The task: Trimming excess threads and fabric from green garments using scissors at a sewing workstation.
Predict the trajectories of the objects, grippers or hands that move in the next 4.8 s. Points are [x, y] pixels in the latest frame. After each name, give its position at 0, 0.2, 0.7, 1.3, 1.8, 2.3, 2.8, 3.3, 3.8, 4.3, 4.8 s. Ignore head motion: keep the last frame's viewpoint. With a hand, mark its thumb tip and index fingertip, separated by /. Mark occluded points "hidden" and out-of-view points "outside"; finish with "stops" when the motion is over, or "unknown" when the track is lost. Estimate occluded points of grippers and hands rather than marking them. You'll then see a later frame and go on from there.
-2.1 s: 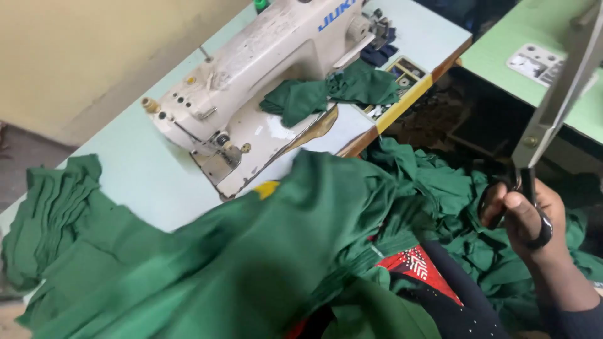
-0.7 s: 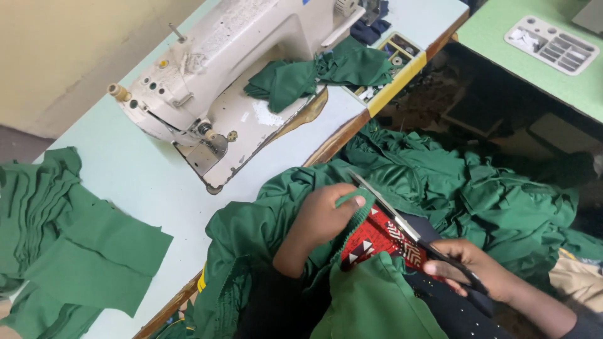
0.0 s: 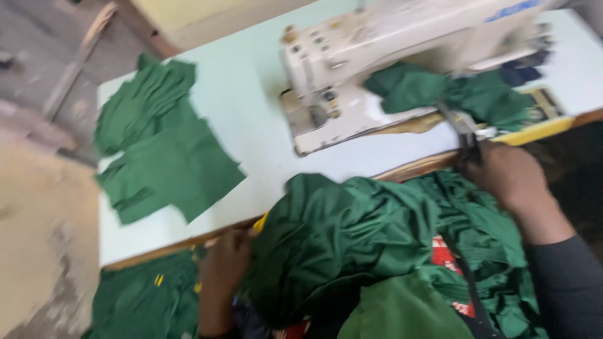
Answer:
large black-handled scissors: [464, 132] [456, 121] [461, 132] stops
green garment with yellow stripes: [339, 235] [344, 233] [357, 236] [334, 234] [324, 237] [345, 223] [344, 225] [339, 223] [340, 235] [259, 260] hidden
left hand: [255, 228]/[248, 236] [276, 246]/[265, 235] [274, 246]/[267, 237] [282, 250]/[277, 251] [254, 228]/[249, 217] [354, 223]/[340, 203] [353, 218]/[351, 213] [368, 231]/[361, 232] [334, 186]/[343, 165] [43, 99]/[86, 111] unknown
right hand: [462, 164]/[481, 156] [455, 160]/[477, 144] [420, 176]/[418, 177] [420, 232]/[418, 218] [339, 175]/[339, 172] [377, 211]/[391, 189] [377, 218]/[381, 210] [390, 217]/[387, 208] [379, 216]/[377, 206] [302, 125]/[317, 80] unknown

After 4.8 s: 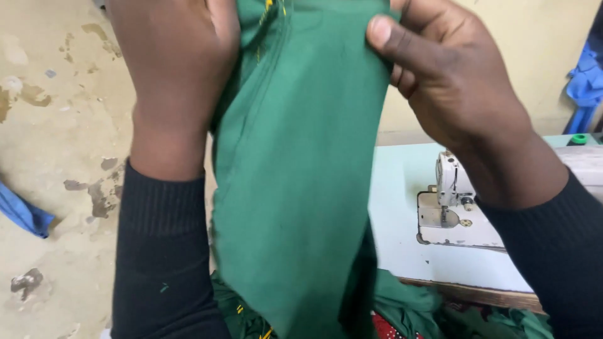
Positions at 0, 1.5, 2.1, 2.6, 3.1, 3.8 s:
large black-handled scissors: outside outside outside outside outside [468, 337]
green garment with yellow stripes: [297, 160] [432, 292] [412, 268] [398, 275] [400, 271] [399, 269]
left hand: [228, 7]/[232, 25] [449, 233]/[445, 231] [466, 274]/[475, 274] [460, 279]/[469, 278] [466, 279]/[471, 279] [466, 286]/[475, 285]
right hand: [368, 30]/[362, 26] [475, 284]/[472, 294] [509, 278]/[500, 289] outside outside outside

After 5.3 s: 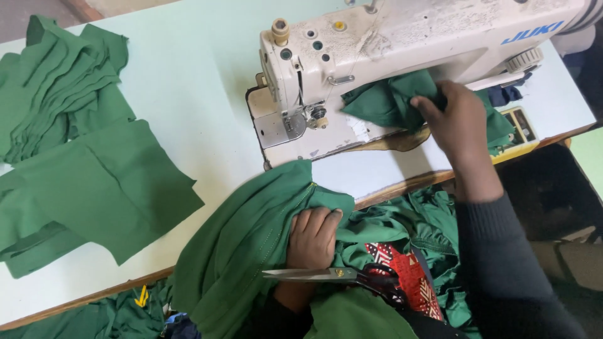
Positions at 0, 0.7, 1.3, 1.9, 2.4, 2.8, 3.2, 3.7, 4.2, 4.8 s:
large black-handled scissors: [347, 275] [351, 273] [429, 234] [385, 234] [356, 229] [346, 232] [382, 233] [555, 168] hidden hidden
green garment with yellow stripes: [254, 240] [254, 241] [257, 244] [252, 227] [252, 226] [249, 231] [260, 238] [275, 254] [277, 264] outside
left hand: [331, 217]/[339, 214] [328, 217]/[336, 214] [333, 222]/[341, 217] [333, 218]/[337, 214] [331, 224]/[341, 225] [331, 238]/[340, 237] [346, 246]/[352, 247] [345, 258]/[346, 246] [281, 255]/[282, 245] unknown
right hand: [410, 102]/[429, 102] [392, 295]/[382, 268] [436, 277]/[459, 269] [395, 266]/[416, 266] [357, 267]/[374, 266] [344, 268]/[359, 269] [366, 255]/[373, 278] [536, 176]/[529, 195] [399, 158]/[398, 161] outside/[365, 335]

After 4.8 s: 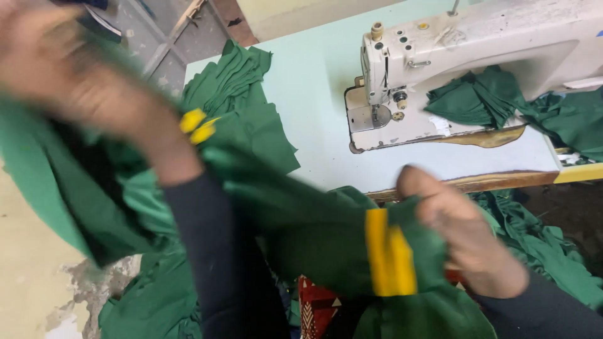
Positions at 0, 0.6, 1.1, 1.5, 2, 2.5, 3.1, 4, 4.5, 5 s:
green garment with yellow stripes: [273, 202] [326, 193] [286, 144] stops
green fabric panel with white label: [424, 318] [424, 318] [421, 293] [432, 216] [410, 191] [341, 224] [369, 227] [364, 222] [362, 227] [362, 220]
left hand: [80, 100]/[86, 73] [358, 120]/[346, 115] [353, 223]/[406, 218] [374, 236]/[391, 213] [355, 172]/[346, 163] [335, 162]/[328, 163] [362, 144]/[360, 142] [359, 125]/[352, 126] [363, 155]/[367, 131] [347, 135]/[343, 115]
right hand: [402, 217]/[394, 213] [469, 218]/[470, 214] [541, 189]/[528, 173] [535, 128]/[525, 136] [539, 158]/[534, 151] [407, 295]/[413, 286] [404, 221]/[406, 204] [409, 201]/[405, 198] [405, 209]/[409, 192] [417, 208]/[425, 198]

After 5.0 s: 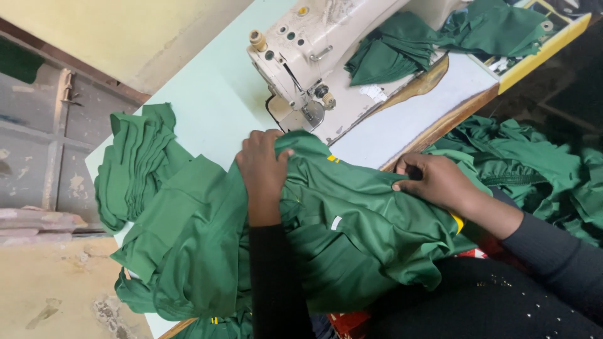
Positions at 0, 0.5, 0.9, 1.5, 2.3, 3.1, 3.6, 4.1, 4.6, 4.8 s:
green garment with yellow stripes: [226, 231] [226, 231] [226, 231] [226, 231] [226, 231] [226, 231] [226, 231] [226, 231] [267, 218] [266, 229]
green fabric panel with white label: [353, 226] [358, 234] [343, 239] [313, 261] [321, 204] [342, 188] [336, 198] [338, 194] [316, 183] [311, 208]
left hand: [292, 153]/[278, 136] [276, 170]/[275, 174] [227, 221]/[221, 215] [270, 227]/[267, 218] [302, 129]/[295, 130] [324, 130]/[302, 118] [319, 122]/[300, 110] [325, 133]/[303, 115] [355, 200]/[334, 188] [314, 247]/[307, 232]
right hand: [398, 190]/[400, 174] [409, 197]/[411, 197] [380, 168]/[378, 165] [332, 244]/[324, 224] [338, 212]/[348, 221] [416, 95]/[414, 85] [488, 42]/[497, 38] [460, 17]/[455, 9] [381, 171]/[381, 157] [437, 184]/[430, 177]

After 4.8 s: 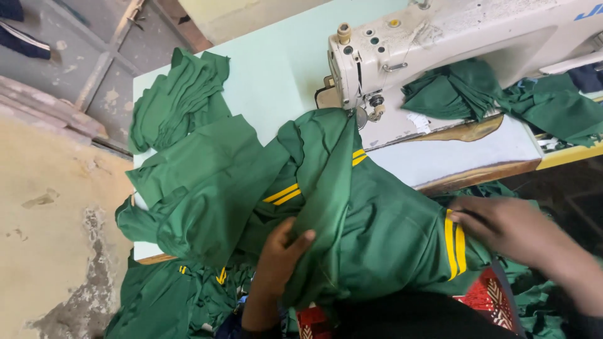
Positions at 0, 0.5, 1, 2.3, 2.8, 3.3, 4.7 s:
green garment with yellow stripes: [283, 198] [276, 238] [276, 238] [169, 77] [187, 141] [222, 169] [252, 171]
green fabric panel with white label: [325, 198] [337, 223] [338, 250] [206, 139] [261, 199] [332, 233] [370, 227]
left hand: [316, 232]/[312, 219] [352, 295]/[349, 297] outside [171, 204]/[175, 204] [255, 302]/[261, 298] [346, 318]/[345, 323] [349, 187]/[359, 197]
right hand: [451, 222]/[445, 214] outside outside [299, 196]/[296, 192] [302, 214]/[308, 204] [379, 246]/[367, 238] [425, 278]/[407, 261]

